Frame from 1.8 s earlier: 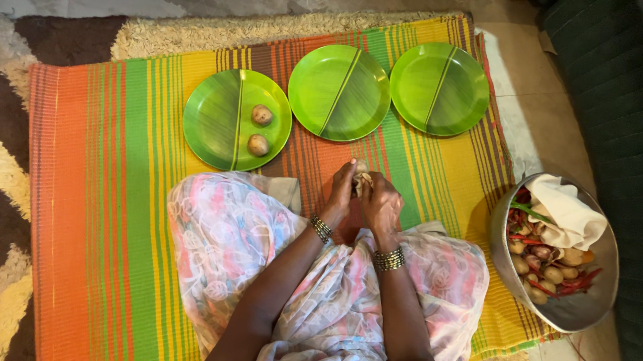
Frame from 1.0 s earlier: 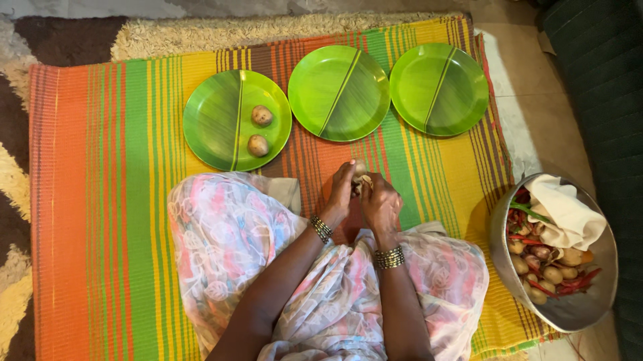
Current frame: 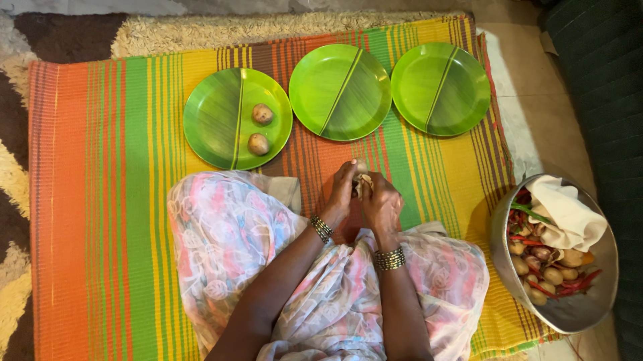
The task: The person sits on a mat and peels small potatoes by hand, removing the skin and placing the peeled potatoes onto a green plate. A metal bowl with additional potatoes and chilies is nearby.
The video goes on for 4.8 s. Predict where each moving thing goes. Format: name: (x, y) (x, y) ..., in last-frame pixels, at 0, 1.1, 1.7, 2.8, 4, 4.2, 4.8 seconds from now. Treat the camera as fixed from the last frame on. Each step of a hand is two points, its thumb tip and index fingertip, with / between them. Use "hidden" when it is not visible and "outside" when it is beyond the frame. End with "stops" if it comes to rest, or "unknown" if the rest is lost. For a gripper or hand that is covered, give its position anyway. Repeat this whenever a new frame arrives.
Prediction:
potato peel: (365, 180) (367, 180) (368, 180) (367, 180) (380, 178) (376, 179) (374, 177)
left hand: (353, 162)/(362, 166) (351, 162)/(362, 168) (353, 162)/(365, 169) (354, 162)/(365, 168) (364, 173)/(370, 162) stops
right hand: (366, 181)/(370, 175) (367, 180)/(371, 175) (368, 179)/(374, 176) (366, 180)/(371, 176) (383, 180)/(384, 171) (378, 181)/(379, 173) (378, 181)/(378, 172)

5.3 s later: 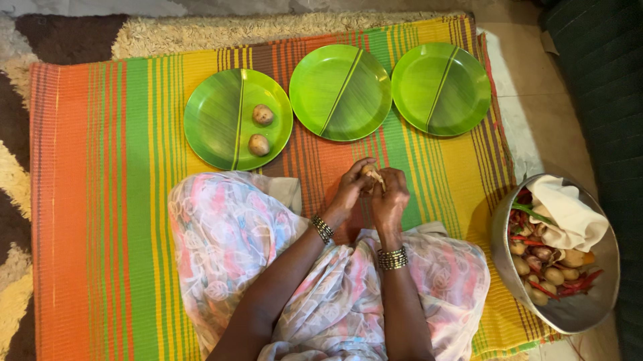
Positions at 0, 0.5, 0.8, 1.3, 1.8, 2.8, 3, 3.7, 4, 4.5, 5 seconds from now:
small potato: (368, 173) (366, 175) (366, 176) (362, 175) (366, 176) (367, 174) (363, 171) (365, 173) (362, 173) (354, 170) (364, 174)
potato peel: (377, 176) (378, 178) (380, 178) (377, 178) (379, 178) (381, 177) (373, 180) (377, 179) (372, 179) (360, 177) (372, 178)
left hand: (370, 174)/(373, 160) (373, 170)/(376, 160) (371, 170)/(373, 166) (369, 169)/(367, 171) (366, 169)/(369, 169) (369, 171)/(369, 166) (364, 169)/(365, 161) (368, 172)/(369, 165) (364, 170)/(364, 164) (355, 168)/(357, 160) (366, 170)/(369, 165)
right hand: (380, 178)/(380, 171) (379, 178)/(379, 173) (382, 177)/(381, 173) (378, 181)/(376, 175) (380, 180)/(380, 173) (383, 180)/(383, 175) (376, 182)/(374, 175) (379, 181)/(380, 173) (375, 182)/(375, 173) (368, 187)/(363, 166) (377, 182)/(374, 169)

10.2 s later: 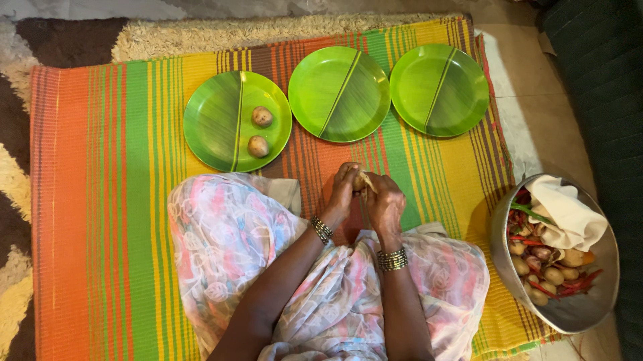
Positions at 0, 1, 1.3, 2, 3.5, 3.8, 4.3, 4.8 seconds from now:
small potato: (359, 178) (258, 142) (241, 128) (222, 104) stops
potato peel: (367, 179) (373, 182) (376, 181) (430, 177) (576, 230) (574, 239) (523, 214) hidden
left hand: (355, 167)/(360, 169) (253, 141)/(255, 138) (248, 136)/(247, 134) (286, 141)/(287, 141) (249, 108)/(255, 109) (259, 108)/(265, 109) (259, 112)/(262, 116) (341, 160)/(347, 161)
right hand: (371, 183)/(368, 173) (374, 181)/(373, 174) (377, 180)/(375, 173) (430, 176)/(430, 172) (549, 208)/(550, 210) (542, 206)/(551, 214) (506, 208)/(529, 203) (538, 227)/(569, 239)

